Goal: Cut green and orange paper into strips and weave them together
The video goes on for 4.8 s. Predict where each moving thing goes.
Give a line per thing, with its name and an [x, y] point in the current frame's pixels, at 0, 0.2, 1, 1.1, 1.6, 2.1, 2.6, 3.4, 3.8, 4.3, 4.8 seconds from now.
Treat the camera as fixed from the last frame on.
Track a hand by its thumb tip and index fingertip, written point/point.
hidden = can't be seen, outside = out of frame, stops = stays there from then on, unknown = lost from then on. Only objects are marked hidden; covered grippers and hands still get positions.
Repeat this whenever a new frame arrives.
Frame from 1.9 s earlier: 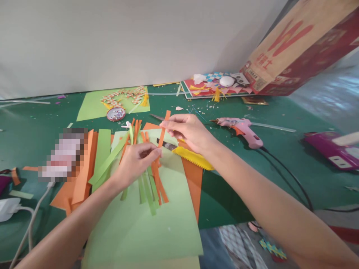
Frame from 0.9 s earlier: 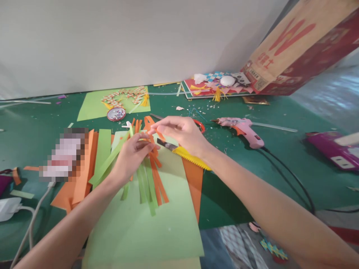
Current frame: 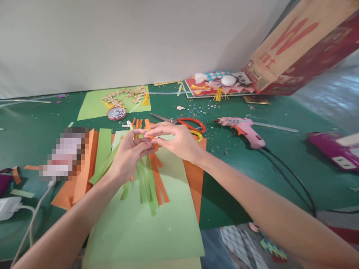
orange paper strip: [148, 134] [149, 135] [152, 126] [153, 126] [157, 124] [159, 124] [160, 124] [161, 125] [159, 125] stops
left hand: [154, 140]/[145, 134] [158, 144]/[147, 133] [162, 144]/[145, 137] [160, 143]/[146, 137] [160, 140]/[154, 140] [160, 140]/[154, 141] [160, 140]/[153, 141] [161, 140]/[156, 141] [168, 142]/[164, 147] stops
right hand: [151, 141]/[145, 138] [151, 140]/[145, 137] [151, 140]/[157, 141] [152, 139]/[158, 140] [153, 140]/[161, 137] [154, 136]/[159, 138] [154, 137]/[160, 139] [154, 136]/[161, 138] [151, 134]/[163, 139] [151, 134]/[162, 138] [151, 139]/[159, 141]

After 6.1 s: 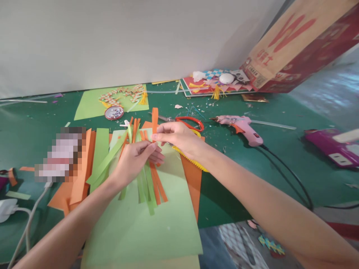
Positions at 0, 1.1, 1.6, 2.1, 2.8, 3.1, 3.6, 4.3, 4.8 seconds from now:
orange paper strip: [155, 124] [156, 124] [156, 124] [158, 124] [156, 124] [151, 123] [141, 121] [131, 120] [130, 119]
left hand: [160, 142]/[161, 153] [157, 142]/[159, 153] [160, 139]/[161, 149] [158, 142]/[160, 152] [158, 139]/[158, 150] [157, 136]/[157, 148] [148, 131]/[150, 140] [139, 126]/[143, 135] [139, 126]/[144, 135]
right hand: [149, 137]/[157, 139] [149, 138]/[157, 139] [148, 138]/[157, 140] [149, 136]/[160, 138] [147, 139]/[157, 139] [150, 136]/[156, 138] [148, 143]/[148, 136] [148, 147]/[143, 135] [151, 140]/[146, 133]

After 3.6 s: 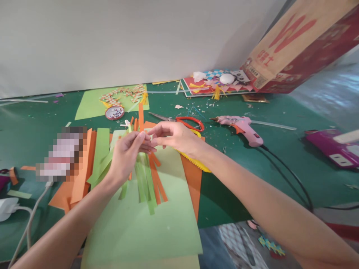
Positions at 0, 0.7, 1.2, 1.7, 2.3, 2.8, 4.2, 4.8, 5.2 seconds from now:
orange paper strip: [141, 121] [131, 120] [131, 119] [158, 126] [159, 128] [160, 129] [157, 136] stops
left hand: [148, 131]/[150, 140] [139, 126]/[144, 135] [139, 126]/[144, 135] [158, 140]/[160, 150] [157, 141]/[159, 150] [158, 141]/[160, 149] [158, 142]/[159, 152] stops
right hand: [149, 143]/[148, 136] [148, 147]/[144, 135] [152, 140]/[146, 133] [148, 139]/[156, 141] [148, 140]/[158, 142] [147, 140]/[160, 142] [150, 135]/[163, 136] [149, 140]/[162, 143] [151, 135]/[161, 137]

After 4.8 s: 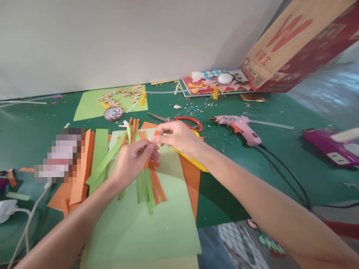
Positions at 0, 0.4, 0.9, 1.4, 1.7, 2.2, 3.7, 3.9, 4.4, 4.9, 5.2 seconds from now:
orange paper strip: [154, 140] [155, 139] [155, 139] [155, 137] [155, 135] [165, 117] [156, 165] stops
orange paper strip: [157, 179] [157, 179] [157, 179] [157, 179] [157, 179] [157, 179] [155, 188] [150, 166] [163, 139] [172, 130] [171, 132]
left hand: [156, 143]/[158, 152] [156, 143]/[157, 153] [157, 144]/[158, 155] [157, 143]/[157, 153] [156, 142]/[156, 152] [154, 140]/[155, 150] [136, 143]/[145, 142] [142, 146]/[151, 147] [150, 149]/[154, 157] [160, 147]/[165, 155] [156, 148]/[161, 154]
right hand: [147, 141]/[160, 143] [149, 136]/[159, 137] [150, 134]/[160, 136] [151, 131]/[158, 133] [149, 137]/[159, 140] [171, 107]/[177, 113] [159, 204]/[158, 191] [158, 181]/[160, 187] [169, 131]/[172, 133] [173, 125]/[172, 133] [182, 114]/[180, 118]

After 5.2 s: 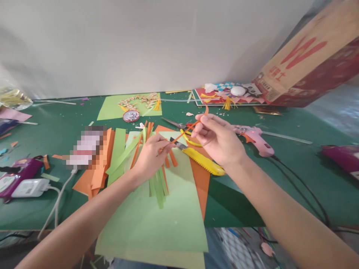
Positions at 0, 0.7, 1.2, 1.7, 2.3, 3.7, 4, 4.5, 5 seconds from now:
orange paper strip: [187, 130] [176, 130] [178, 136] [178, 134] [181, 134] [182, 128] [183, 127] [184, 130] [184, 131]
left hand: [172, 145]/[175, 151] [173, 147]/[165, 147] [172, 152]/[175, 151] [170, 147]/[174, 146] [172, 148]/[170, 147] [178, 151]/[166, 145] [183, 149]/[174, 146] [184, 151]/[177, 152] [185, 153]/[176, 155]
right hand: [199, 116]/[196, 120] [185, 133]/[182, 130] [175, 140]/[173, 130] [173, 144]/[169, 128] [175, 149]/[170, 127] [171, 148]/[177, 148] [173, 146]/[178, 148] [175, 144]/[183, 147] [174, 144]/[184, 147]

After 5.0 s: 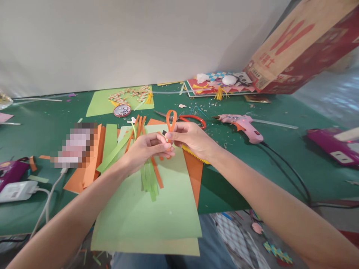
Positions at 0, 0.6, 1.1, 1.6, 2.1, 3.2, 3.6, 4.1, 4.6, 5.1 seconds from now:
left hand: [174, 145]/[166, 147] [172, 142]/[166, 144] [174, 140]/[171, 149] [173, 142]/[171, 150] [172, 143]/[171, 151] stops

